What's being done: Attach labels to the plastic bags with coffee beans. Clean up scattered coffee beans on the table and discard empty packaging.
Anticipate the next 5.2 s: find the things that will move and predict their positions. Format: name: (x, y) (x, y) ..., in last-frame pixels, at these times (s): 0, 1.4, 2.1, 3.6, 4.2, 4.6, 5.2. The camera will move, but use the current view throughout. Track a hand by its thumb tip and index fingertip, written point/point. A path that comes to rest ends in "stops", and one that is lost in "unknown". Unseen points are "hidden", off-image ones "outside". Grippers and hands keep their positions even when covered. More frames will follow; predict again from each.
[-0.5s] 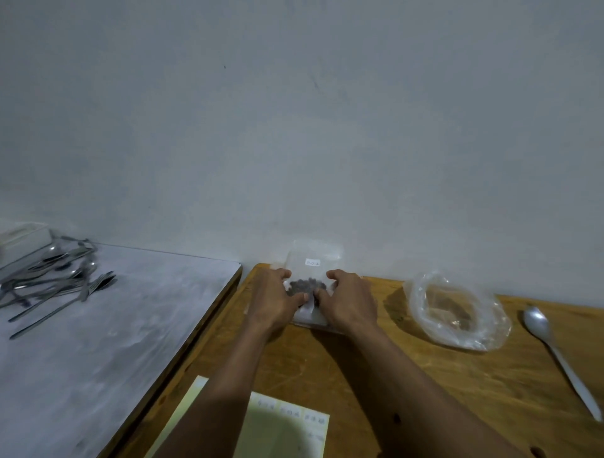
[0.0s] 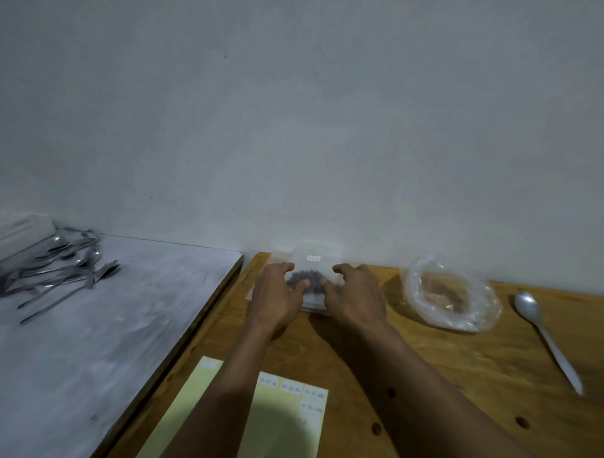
left hand: (306, 278)/(292, 260) (367, 357)/(357, 333) (367, 360)/(355, 335) (373, 361)/(362, 339) (446, 381)/(438, 352) (486, 391)/(476, 361) (490, 398)/(477, 367)
right hand: (320, 276)/(334, 264) (374, 341)/(374, 337) (385, 388)/(385, 388) (467, 357)/(463, 368) (480, 414)/(484, 420) (528, 413)/(525, 419) outside

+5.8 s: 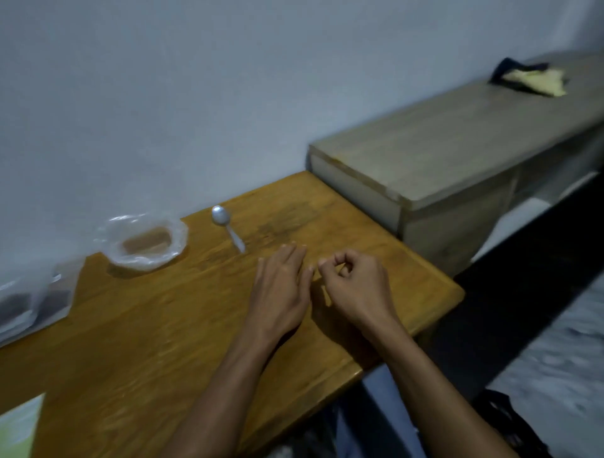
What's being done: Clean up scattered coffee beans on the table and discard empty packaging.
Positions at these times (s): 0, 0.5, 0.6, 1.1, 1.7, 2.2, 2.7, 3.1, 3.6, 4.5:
empty clear plastic bag with rolled rim: (142, 241) (142, 241) (142, 241) (142, 241) (142, 241) (142, 241) (142, 241) (155, 262) (374, 261) outside
left hand: (308, 264)/(306, 245) (454, 288)/(458, 267) (448, 289)/(452, 270) (446, 289)/(448, 266) (443, 291)/(439, 259) (265, 257)/(256, 232) (101, 261)/(78, 251) (121, 268)/(119, 270) (339, 247)/(328, 226) outside/(512, 391)
right hand: (321, 258)/(327, 272) (526, 319)/(500, 342) (549, 359)/(520, 382) outside (502, 362)/(524, 363) (268, 262)/(276, 252) (160, 243)/(172, 212) (184, 248)/(186, 236) (420, 240)/(426, 233) outside

